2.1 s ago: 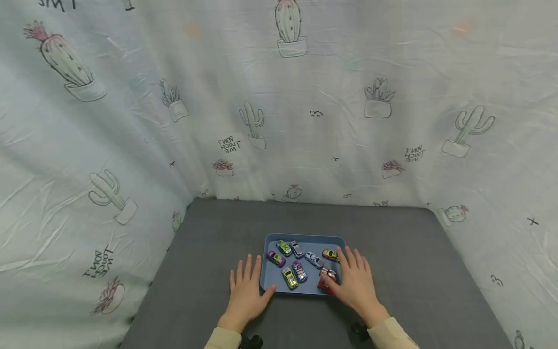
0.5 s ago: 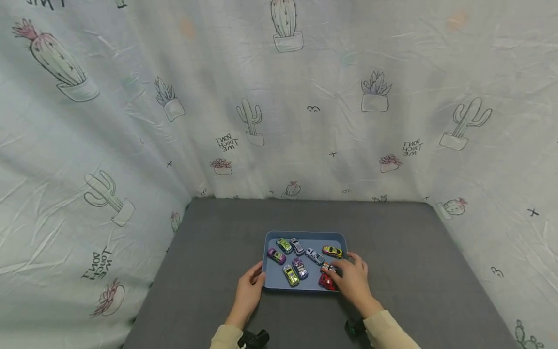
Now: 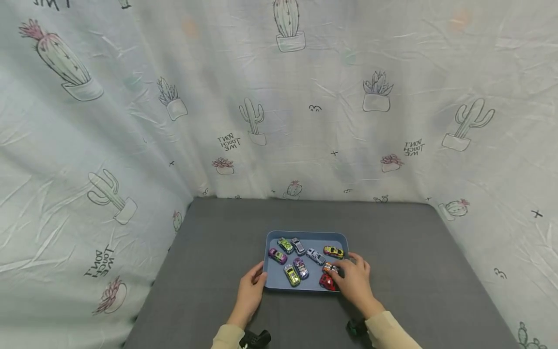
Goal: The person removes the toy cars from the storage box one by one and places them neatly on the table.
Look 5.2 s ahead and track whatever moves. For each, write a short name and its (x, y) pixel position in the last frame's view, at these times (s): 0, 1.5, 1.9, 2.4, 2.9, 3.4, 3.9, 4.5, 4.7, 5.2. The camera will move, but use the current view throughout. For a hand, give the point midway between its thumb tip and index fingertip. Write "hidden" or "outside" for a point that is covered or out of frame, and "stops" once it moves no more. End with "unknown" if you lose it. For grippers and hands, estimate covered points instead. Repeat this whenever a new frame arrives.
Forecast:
orange and white toy car: (331, 269) (368, 244) (377, 245) stops
right hand: (329, 271) (370, 246) (380, 246) (378, 250) (388, 246) (374, 248) (342, 260) (326, 277) stops

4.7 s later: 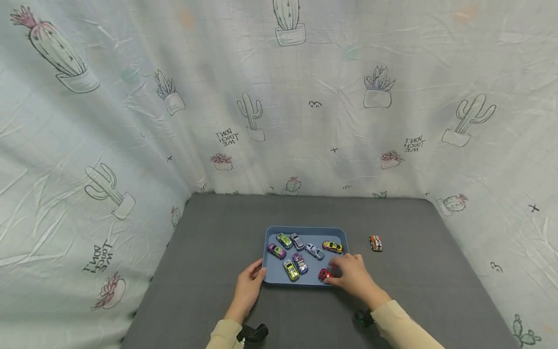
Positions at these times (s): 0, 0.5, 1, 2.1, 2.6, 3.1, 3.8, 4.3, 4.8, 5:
red toy car: (326, 275) (328, 272) (331, 254) (363, 241) (386, 236) (392, 240) (390, 240) stops
right hand: (325, 277) (325, 275) (328, 258) (360, 242) (383, 235) (393, 239) (388, 241) (388, 242) (379, 233) (362, 233)

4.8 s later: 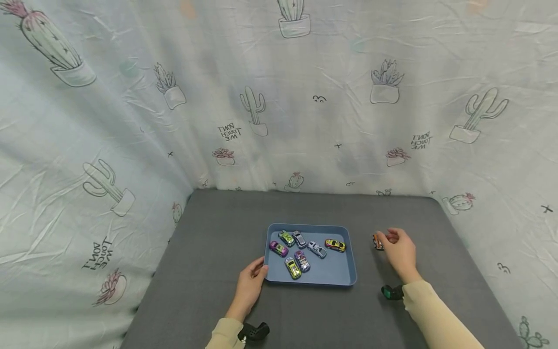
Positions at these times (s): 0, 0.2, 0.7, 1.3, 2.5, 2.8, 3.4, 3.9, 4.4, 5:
white and blue toy car: (316, 249) (316, 249) (316, 249) (316, 250) (319, 250) (322, 249) (343, 242) (362, 241) (381, 241) (405, 239)
right hand: (383, 233) (366, 232) (331, 238) (319, 247) (319, 256) (322, 254) (343, 248) (362, 246) (382, 247) (407, 245)

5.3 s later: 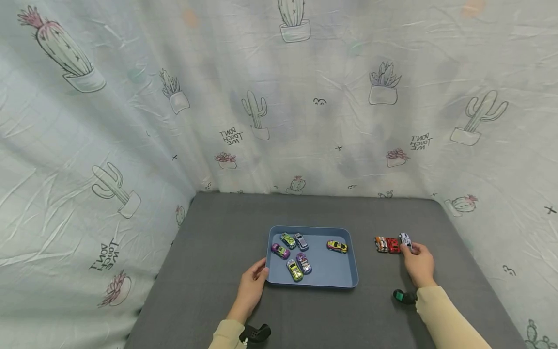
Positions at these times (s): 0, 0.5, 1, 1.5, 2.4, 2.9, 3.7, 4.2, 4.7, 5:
right hand: (410, 247) (409, 248) (410, 250) (411, 250) (370, 235) (345, 241) (335, 247) (335, 247) (335, 250) (341, 246)

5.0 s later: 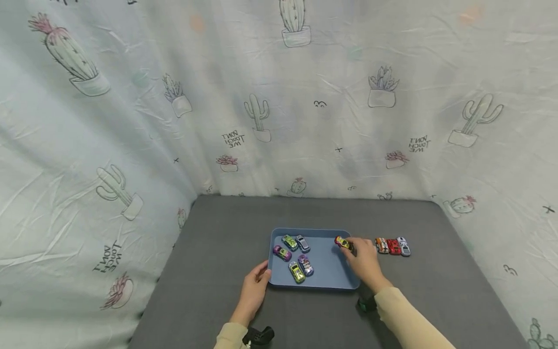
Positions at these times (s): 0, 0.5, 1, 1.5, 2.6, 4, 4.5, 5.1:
yellow and black toy car: (344, 243) (366, 240) (386, 243) (398, 245) (415, 242) stops
right hand: (342, 247) (364, 244) (386, 249) (399, 248) (420, 247) (420, 247) (423, 249) (383, 241)

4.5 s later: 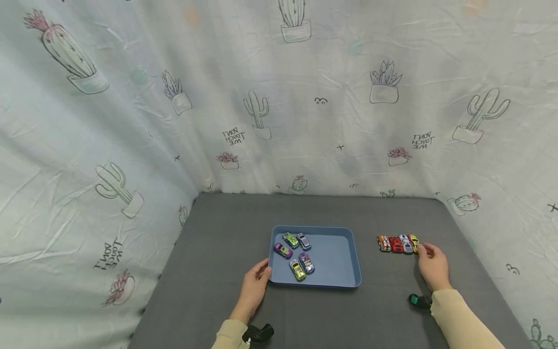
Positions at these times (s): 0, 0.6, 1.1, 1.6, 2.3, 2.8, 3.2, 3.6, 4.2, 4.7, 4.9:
purple and white toy car: (306, 263) (306, 263) (306, 263) (306, 263) (306, 263) (307, 262) (305, 260) (306, 259) (306, 260) (309, 259) (317, 256)
right hand: (426, 247) (385, 239) (348, 246) (323, 254) (308, 264) (307, 267) (307, 267) (303, 265) (303, 266) (309, 266) (316, 262)

